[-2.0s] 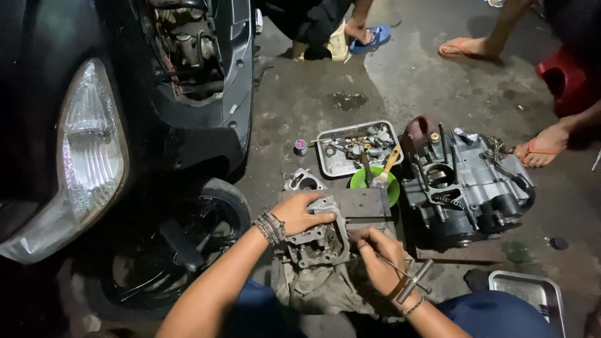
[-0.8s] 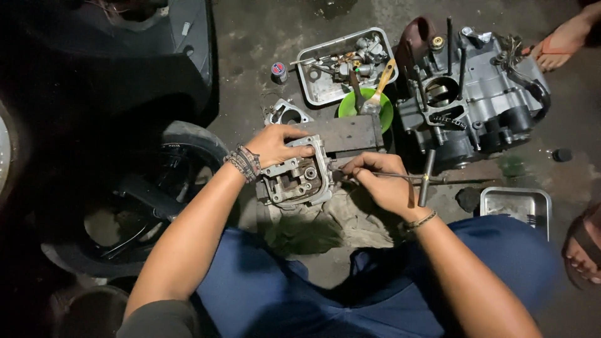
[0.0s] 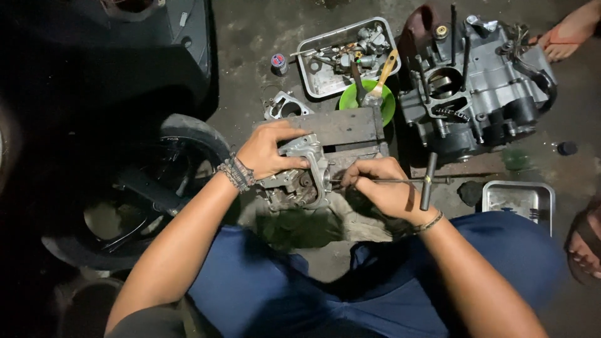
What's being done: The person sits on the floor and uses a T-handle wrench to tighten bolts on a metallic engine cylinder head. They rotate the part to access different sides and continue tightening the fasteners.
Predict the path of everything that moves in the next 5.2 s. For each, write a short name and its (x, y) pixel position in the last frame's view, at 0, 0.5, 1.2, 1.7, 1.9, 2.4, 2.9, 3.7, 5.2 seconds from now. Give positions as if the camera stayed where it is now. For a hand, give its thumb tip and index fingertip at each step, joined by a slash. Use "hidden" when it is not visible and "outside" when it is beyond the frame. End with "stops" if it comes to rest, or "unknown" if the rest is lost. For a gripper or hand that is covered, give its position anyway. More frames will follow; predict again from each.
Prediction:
silver engine cylinder head: (296, 175) (299, 177) (301, 181) (302, 181) (302, 176) (301, 168) (302, 164) (304, 164) (312, 152)
metal T-handle wrench: (404, 180) (405, 177) (404, 181) (407, 174) (405, 171) (401, 177) (396, 178) (405, 174) (426, 181)
left hand: (308, 167)/(306, 137) (310, 174)/(309, 136) (316, 191)/(317, 144) (315, 185)/(314, 143) (317, 174)/(314, 138) (309, 146)/(306, 125) (308, 137)/(303, 124) (311, 125)/(303, 121) (295, 172)/(305, 123)
right hand: (356, 180)/(344, 186) (360, 180)/(347, 186) (352, 192)/(348, 199) (354, 186)/(345, 193) (359, 176)/(350, 181) (357, 166)/(344, 165) (357, 166)/(346, 168) (371, 159)/(361, 163) (374, 165)/(366, 167)

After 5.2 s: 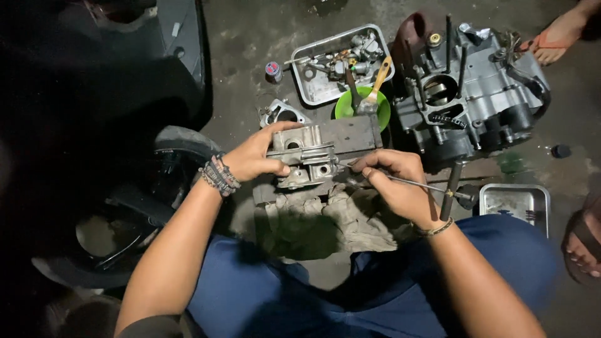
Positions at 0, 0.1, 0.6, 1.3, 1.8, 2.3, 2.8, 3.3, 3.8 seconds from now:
silver engine cylinder head: (304, 157) (303, 157) (302, 157) (304, 151) (302, 154) (300, 155) (302, 166) stops
metal T-handle wrench: (418, 185) (416, 183) (407, 189) (400, 196) (400, 193) (402, 189) (405, 180) (402, 171) (403, 175)
right hand: (366, 170)/(358, 172) (366, 170)/(358, 174) (358, 170)/(352, 178) (357, 171)/(352, 185) (357, 172)/(352, 183) (354, 179)/(347, 188) (359, 179)/(350, 186) (356, 181)/(339, 169) (352, 182)/(344, 174)

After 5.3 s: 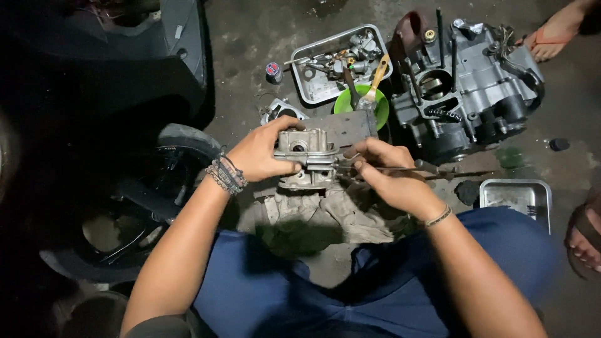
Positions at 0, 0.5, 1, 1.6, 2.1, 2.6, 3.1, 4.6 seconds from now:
silver engine cylinder head: (306, 160) (307, 142) (304, 141) (302, 147) stops
metal T-handle wrench: (401, 169) (402, 170) (399, 177) (394, 185) (392, 177) (391, 184) (392, 179) (390, 178)
left hand: (298, 169)/(301, 126) (300, 151)/(293, 120) (293, 141)/(289, 118) (286, 139)/(287, 129) (286, 133)/(288, 115) (313, 158)/(297, 122) stops
right hand: (363, 163)/(353, 159) (365, 156)/(355, 158) (355, 155)/(349, 156) (351, 159)/(345, 161) (352, 155)/(341, 156) (348, 158)/(337, 158) (351, 159)/(343, 163) (349, 162)/(341, 165)

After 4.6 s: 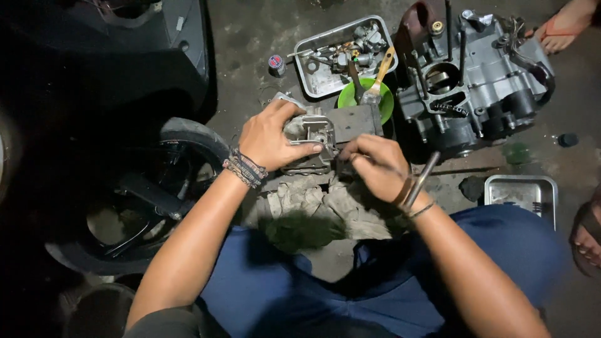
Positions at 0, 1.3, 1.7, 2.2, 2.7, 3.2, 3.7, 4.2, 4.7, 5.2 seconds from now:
silver engine cylinder head: (306, 142) (307, 148) stops
metal T-handle wrench: (394, 172) (404, 168) (409, 178) (403, 185) (400, 192) (403, 196) (404, 197) (402, 203) (406, 191) (403, 186)
left hand: (317, 151)/(301, 116) (315, 174)/(307, 128) (317, 176)/(307, 129) (315, 181)/(311, 134) (317, 183)/(311, 133) (317, 183)/(311, 134) (317, 181)/(309, 132) (313, 180)/(307, 131) (315, 179)/(306, 131) (318, 179)/(307, 130)
right hand: (353, 156)/(344, 159) (358, 158)/(348, 166) (360, 167)/(350, 174) (355, 170)/(347, 181) (352, 178)/(343, 189) (351, 183)/(344, 189) (352, 185)/(345, 185) (355, 189)/(340, 183) (360, 182)/(346, 177) (358, 176)/(345, 176)

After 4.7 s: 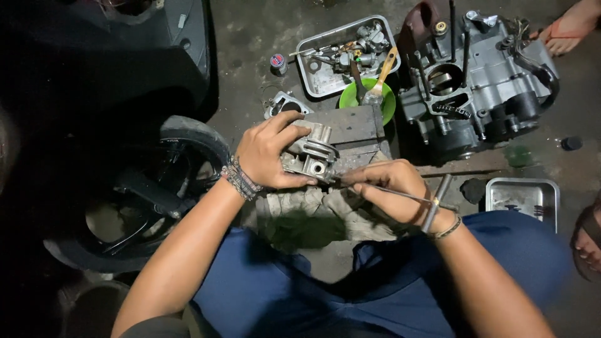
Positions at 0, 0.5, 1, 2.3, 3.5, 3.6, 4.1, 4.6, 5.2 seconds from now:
silver engine cylinder head: (309, 153) (310, 154) (310, 157) (308, 154) (306, 140) (307, 140) (307, 139) (308, 137) (295, 163)
metal T-handle wrench: (408, 196) (405, 191) (408, 178) (411, 179) (391, 180) (388, 191) (377, 203) (379, 200) (400, 193)
left hand: (315, 182)/(307, 133) (319, 182)/(308, 132) (317, 189)/(312, 137) (317, 186)/(308, 133) (319, 150)/(300, 117) (320, 150)/(300, 116) (320, 150)/(301, 116) (320, 147)/(300, 115) (306, 147)/(296, 131)
right hand: (361, 186)/(347, 181) (359, 180)/(346, 180) (358, 180)/(346, 181) (355, 180)/(345, 181) (352, 159)/(346, 161) (348, 164)/(341, 165) (343, 167)/(336, 164) (348, 162)/(334, 156) (349, 170)/(336, 170)

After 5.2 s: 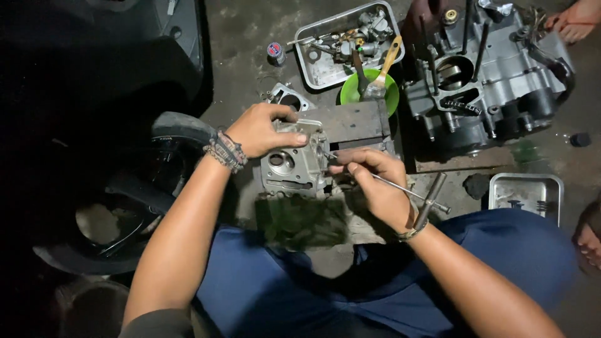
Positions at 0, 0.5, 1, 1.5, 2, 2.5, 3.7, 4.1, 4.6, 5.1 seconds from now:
silver engine cylinder head: (294, 158) (292, 156) (297, 149) stops
metal T-handle wrench: (402, 189) (390, 192) (376, 209) (373, 211) (374, 211) (371, 208) stops
left hand: (305, 141)/(295, 124) (304, 131)/(295, 125) (310, 118)/(298, 123) (302, 115)/(296, 121) (306, 116)/(298, 120) stops
right hand: (349, 165)/(336, 165) (343, 164)/(333, 165) (341, 163)/(326, 159) (340, 164)/(324, 167) (341, 165)/(326, 169) (341, 163)/(321, 169) (341, 166)/(327, 173) stops

